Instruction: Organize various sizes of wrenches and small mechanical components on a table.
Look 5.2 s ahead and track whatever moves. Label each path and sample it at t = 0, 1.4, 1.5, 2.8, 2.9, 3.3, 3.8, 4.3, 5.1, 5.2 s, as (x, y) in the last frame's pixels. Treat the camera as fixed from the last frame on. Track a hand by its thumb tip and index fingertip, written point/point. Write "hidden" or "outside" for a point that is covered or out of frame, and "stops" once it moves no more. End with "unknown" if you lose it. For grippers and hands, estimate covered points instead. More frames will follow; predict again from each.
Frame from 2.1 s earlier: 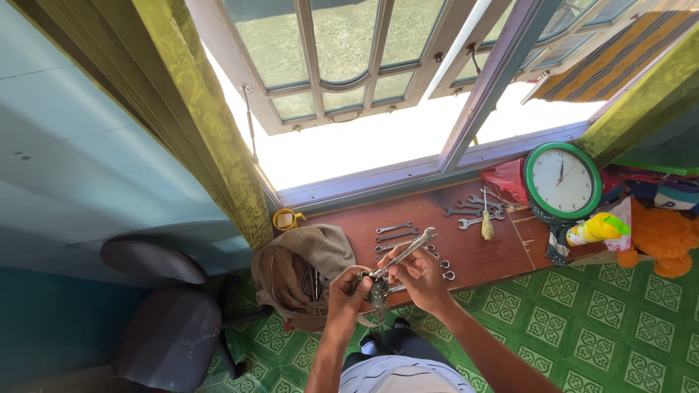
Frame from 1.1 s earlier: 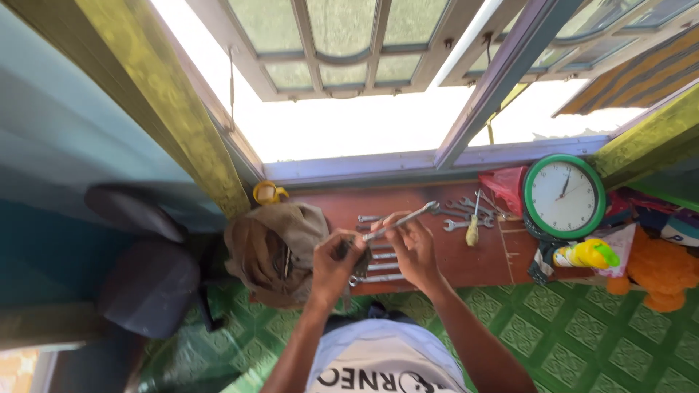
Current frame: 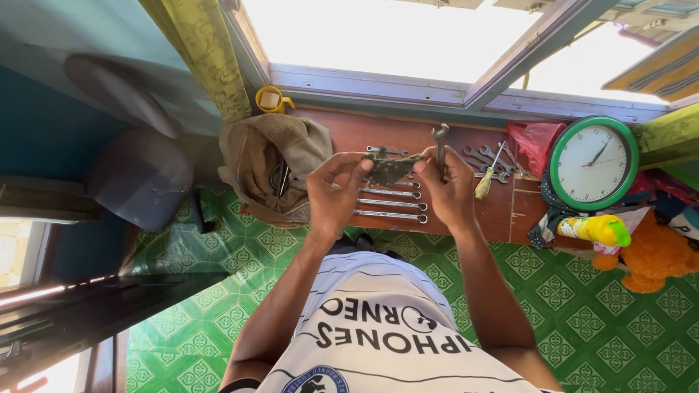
silver combination wrench: (440, 151) (418, 164) (421, 164) (440, 148) (441, 146) (438, 142) (430, 154) (428, 156) (391, 162) (389, 161)
dark green dotted cloth: (390, 169) (379, 189) (380, 186) (392, 167) (393, 166) (393, 155) (392, 155) (384, 170) (354, 175) (350, 181)
left hand: (368, 163)/(367, 160) (370, 181)/(361, 170) (374, 184)/(360, 160) (368, 159)/(375, 146) (366, 154)/(373, 140) (385, 169)/(384, 137) (371, 159)/(375, 146) (357, 159)/(369, 154) (338, 170)/(335, 172) (334, 166)/(335, 177)
right hand: (418, 164)/(421, 165) (397, 182)/(399, 174) (399, 181)/(401, 172) (423, 154)/(422, 146) (427, 151)/(429, 149) (426, 148)/(419, 142) (409, 165)/(411, 148) (413, 161)/(410, 155) (379, 167)/(379, 170) (380, 167)/(381, 174)

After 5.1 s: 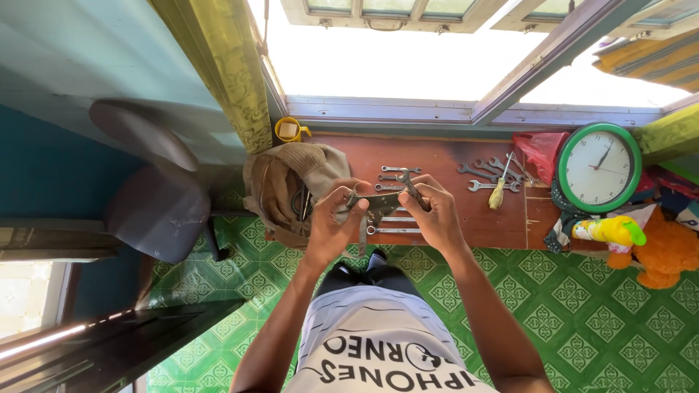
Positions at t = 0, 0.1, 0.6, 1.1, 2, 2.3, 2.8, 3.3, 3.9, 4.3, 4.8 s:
silver combination wrench: (413, 190) (410, 189) (401, 206) (407, 202) (451, 166) (471, 160) (429, 168) (399, 196) (391, 202) stops
dark green dotted cloth: (379, 205) (375, 210) (393, 204) (409, 205) (457, 150) (480, 165) (441, 176) (412, 198) (396, 203) (396, 196) (399, 195)
left hand: (365, 202)/(362, 204) (359, 198)/(360, 207) (369, 197)/(390, 197) (402, 205)/(392, 197) (447, 150)/(446, 135) (476, 158)/(483, 143) (432, 173)/(440, 151) (393, 195)/(394, 180) (387, 198)/(390, 180) (383, 190)/(386, 170) (383, 188)/(388, 165)
right hand: (401, 195)/(400, 198) (402, 195)/(402, 201) (400, 219)/(412, 193) (412, 221)/(415, 208) (456, 185)/(443, 181) (462, 187)/(460, 191) (430, 192)/(426, 201) (407, 205)/(410, 219) (392, 209)/(391, 217) (388, 208)/(380, 221) (392, 219)/(388, 221)

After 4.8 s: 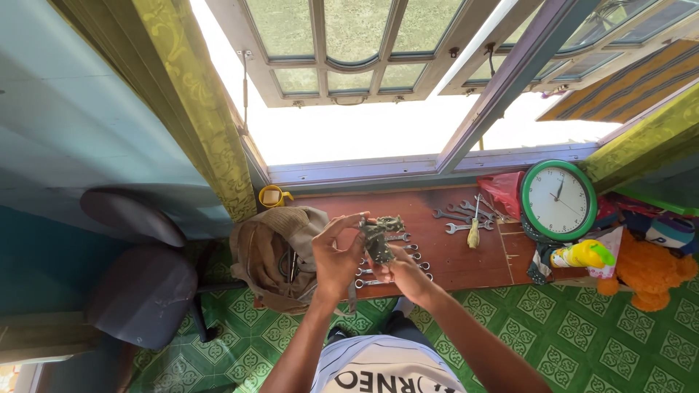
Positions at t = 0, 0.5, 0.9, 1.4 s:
dark green dotted cloth: (380, 238) (378, 248) (377, 258) (363, 269)
left hand: (364, 233)/(365, 213) (360, 243)/(363, 226) (362, 253)/(366, 237) (354, 265)/(354, 250)
right hand: (378, 262)/(374, 264) (371, 264)/(368, 267) (371, 263)/(368, 264) (383, 250)/(382, 224)

